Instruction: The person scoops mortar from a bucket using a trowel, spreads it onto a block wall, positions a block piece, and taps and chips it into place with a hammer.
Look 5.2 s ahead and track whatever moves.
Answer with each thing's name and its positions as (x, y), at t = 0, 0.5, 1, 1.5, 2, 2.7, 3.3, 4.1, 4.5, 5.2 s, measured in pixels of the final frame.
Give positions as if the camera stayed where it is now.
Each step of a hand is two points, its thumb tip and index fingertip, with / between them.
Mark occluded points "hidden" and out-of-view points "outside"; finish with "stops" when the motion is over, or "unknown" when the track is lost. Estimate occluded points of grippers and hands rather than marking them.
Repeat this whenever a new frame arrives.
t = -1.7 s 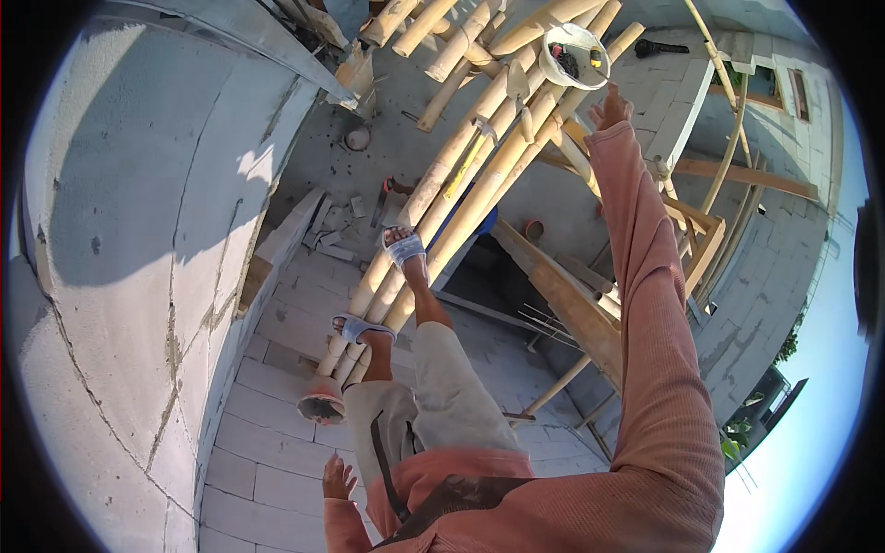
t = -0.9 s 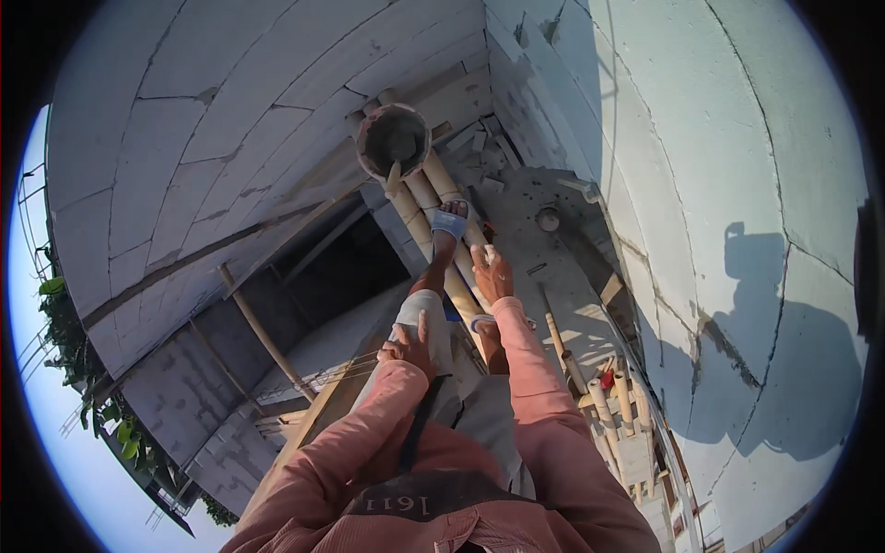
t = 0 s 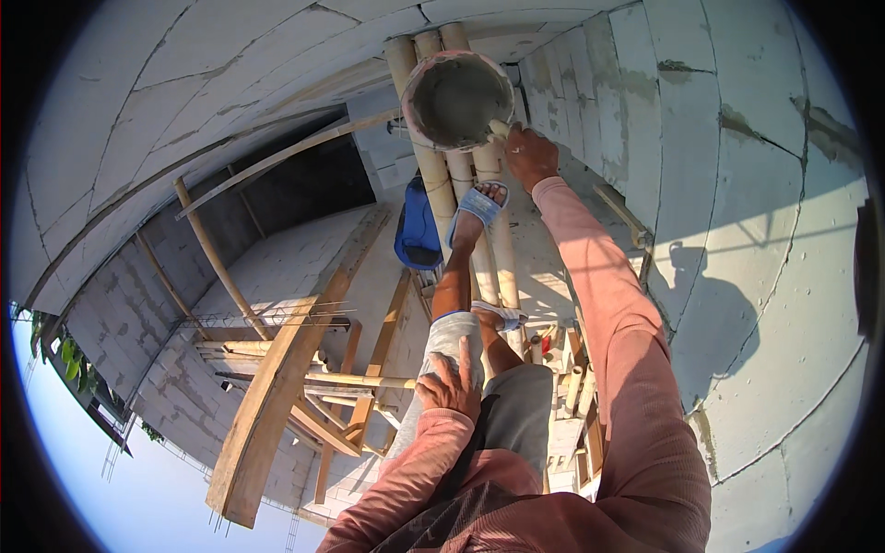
mortar trowel with wooden handle: (495, 129) (458, 130) (568, 160) hidden hidden hidden hidden (473, 131) (448, 132) (515, 154)
left hand: (473, 385)/(467, 342) (471, 380)/(465, 339) (469, 370)/(461, 325) (476, 261)/(456, 228) (399, 275)/(383, 270) (390, 264)/(387, 259) (456, 270)/(439, 250) (493, 375)/(449, 334) (490, 382)/(445, 338) (481, 369)/(440, 324)
right hand: (509, 143)/(518, 136) (492, 135)/(490, 127) (559, 236)/(554, 214) unknown

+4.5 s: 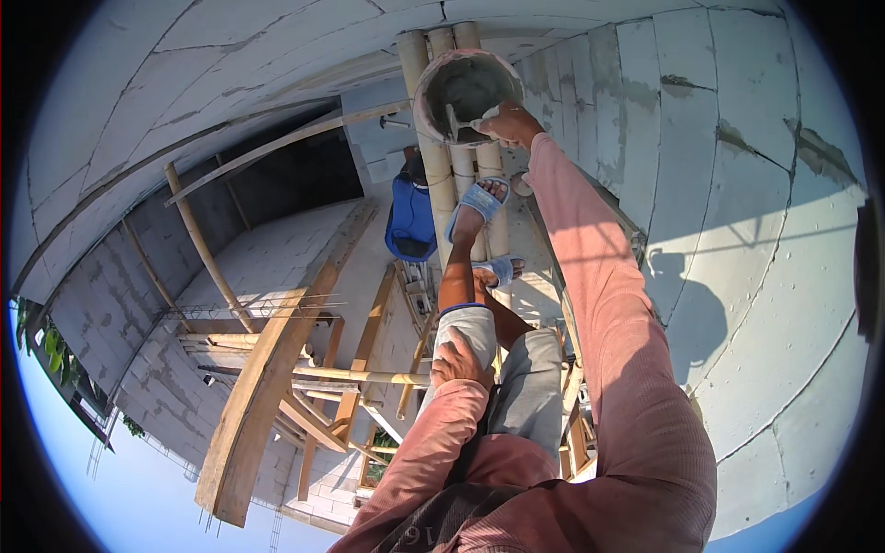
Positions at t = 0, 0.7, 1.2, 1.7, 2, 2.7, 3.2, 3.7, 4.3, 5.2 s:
mortar trowel with wooden handle: (460, 126) (503, 142) (775, 521) (779, 507) (747, 535) (745, 537) (777, 514) (754, 545) outside (596, 523)
left hand: (490, 372)/(446, 329) (481, 359)/(441, 315) (465, 258)/(454, 217) (443, 227)/(434, 198) (437, 216)/(433, 186) (438, 165)/(446, 152) (440, 160)/(436, 148) (400, 182)/(412, 174) (545, 181)/(543, 162) (717, 482)/(742, 487)
right hand: (476, 128)/(492, 129) (528, 202)/(514, 181) outside/(732, 545) (720, 543)/(742, 542) outside outside (723, 544)/(744, 536) outside outside (572, 530)/(571, 513)

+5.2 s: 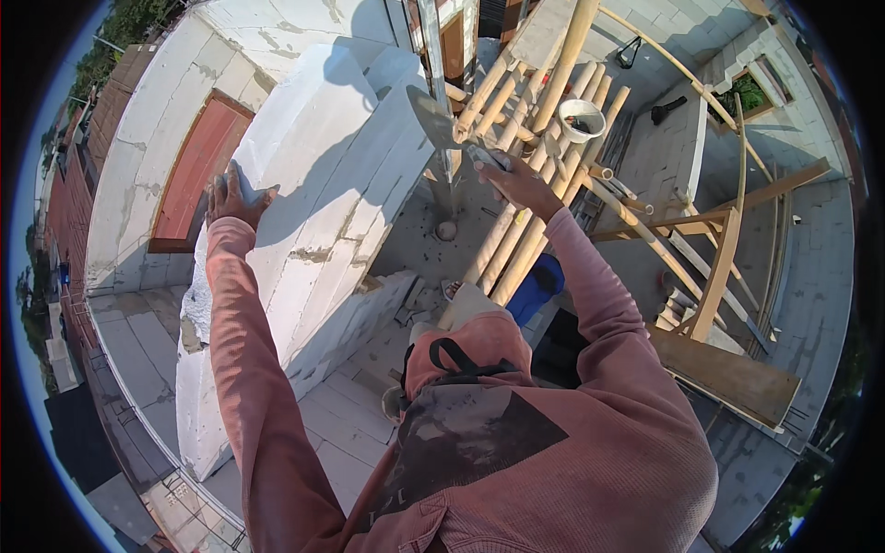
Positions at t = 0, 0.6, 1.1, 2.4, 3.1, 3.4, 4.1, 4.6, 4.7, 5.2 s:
mortar trowel with wooden handle: (445, 131) (397, 99) (392, 59) (408, 97) (559, 287) (568, 299) (569, 182) (567, 140) (571, 144) (569, 166)
left hand: (270, 197)/(228, 164) (263, 207)/(223, 171) (256, 220)/(218, 181) (276, 201)/(235, 167) (284, 184)/(243, 153) (287, 188)/(243, 153) (276, 211)/(232, 171) (264, 234)/(220, 194) unknown
right hand: (476, 165)/(478, 166) (425, 103)/(445, 103) (422, 63)/(440, 63) (452, 102)/(461, 87) (553, 312)/(547, 316) (558, 323)/(555, 328) (552, 225)/(557, 226) (569, 179)/(576, 177) (574, 184)/(581, 181) (583, 203)/(586, 198)

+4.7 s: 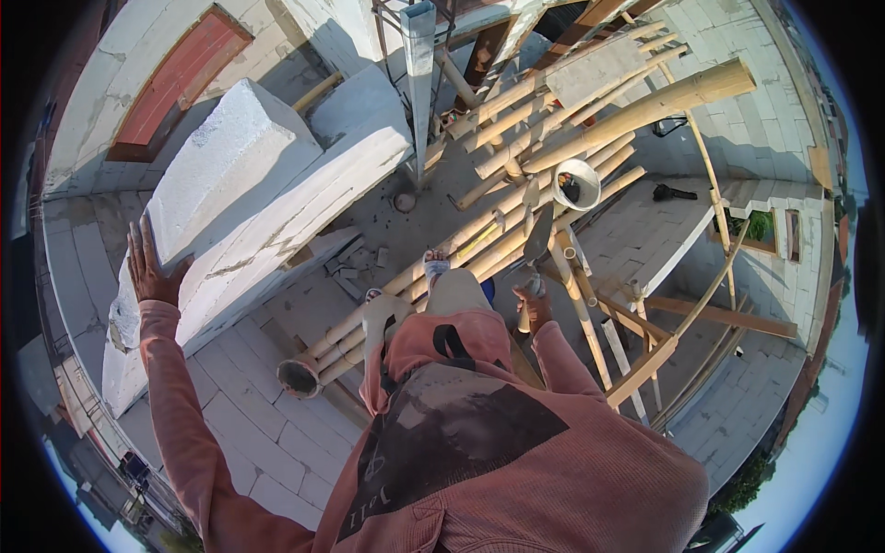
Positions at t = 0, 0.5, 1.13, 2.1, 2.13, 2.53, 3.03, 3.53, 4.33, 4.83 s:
mortar trowel with wooden handle: (536, 243) (528, 250) (517, 237) (455, 258) (453, 257) (375, 120) (409, 188) (384, 121) (373, 184) (422, 228)
right hand: (514, 288)/(525, 284) (519, 297)/(527, 287) (529, 275)/(520, 283) (469, 263)/(469, 257) (465, 258)/(463, 251) (386, 176)/(402, 154) (430, 255)/(440, 228) (392, 189)/(406, 161) (399, 233)/(403, 211) (448, 279)/(453, 251)

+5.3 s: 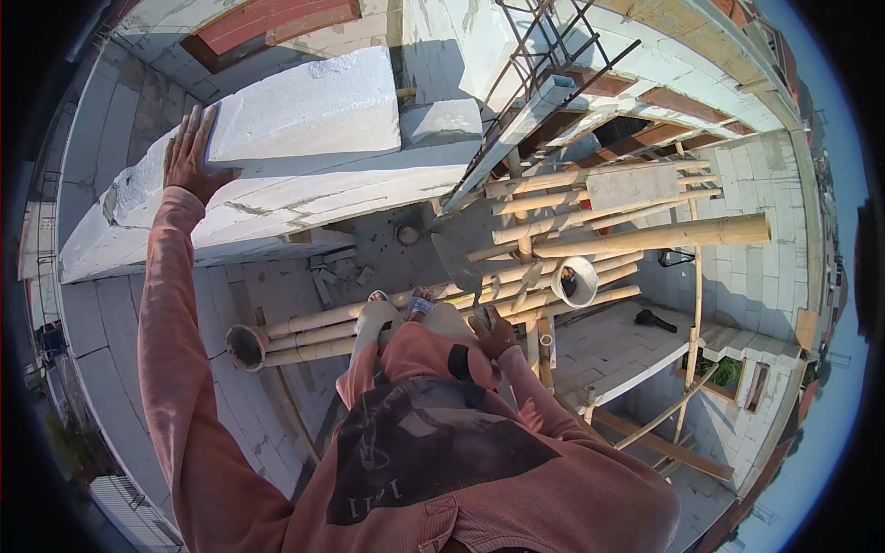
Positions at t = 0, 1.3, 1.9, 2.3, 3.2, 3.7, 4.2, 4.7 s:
mortar trowel with wooden handle: (462, 270) (466, 271) (434, 293) (427, 304) (491, 334) (473, 315) (479, 307) (479, 296)
left hand: (227, 169)/(212, 107) (232, 167)/(213, 107) (245, 165)/(225, 107) (244, 162)/(223, 107) (213, 146)/(195, 100) (199, 155)/(181, 109) (209, 161)/(186, 113) (220, 166)/(194, 115)
right hand: (470, 320)/(484, 306) (458, 330)/(470, 321) (409, 352)/(422, 341) (395, 366)/(415, 355) (451, 370)/(457, 361) (450, 364)/(461, 354) (464, 361)/(476, 347) (473, 352)/(482, 337)

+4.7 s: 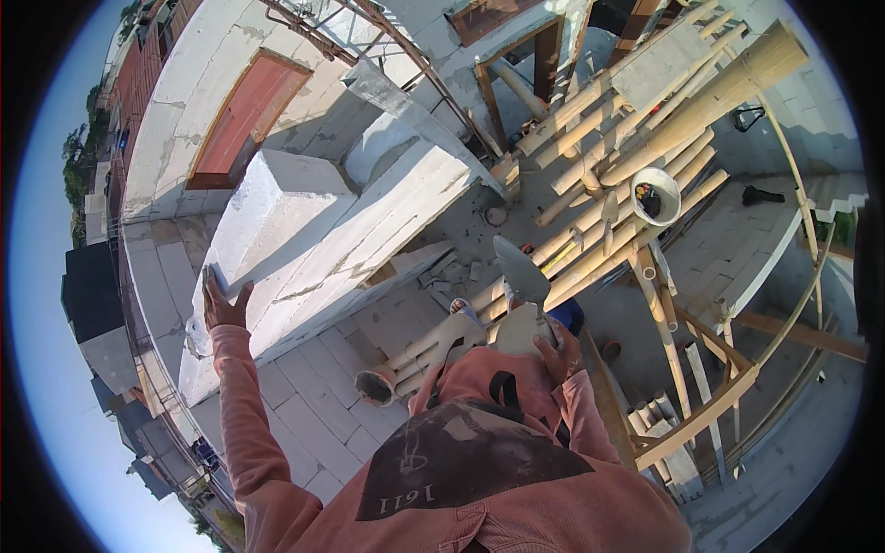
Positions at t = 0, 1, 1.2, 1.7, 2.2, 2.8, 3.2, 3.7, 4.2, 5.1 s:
mortar trowel with wooden handle: (526, 278) (502, 269) (497, 272) (493, 279) (491, 286) (487, 285) (505, 278) (516, 274) (511, 281) (490, 292)
right hand: (538, 339)/(547, 318) (538, 323)/(543, 297) (536, 323)/(539, 299) (532, 328)/(535, 302) (531, 335)/(538, 306) (525, 333)/(533, 307) (537, 325)/(543, 298) (548, 320)/(556, 295) (548, 323)/(553, 295) (522, 338)/(535, 306)

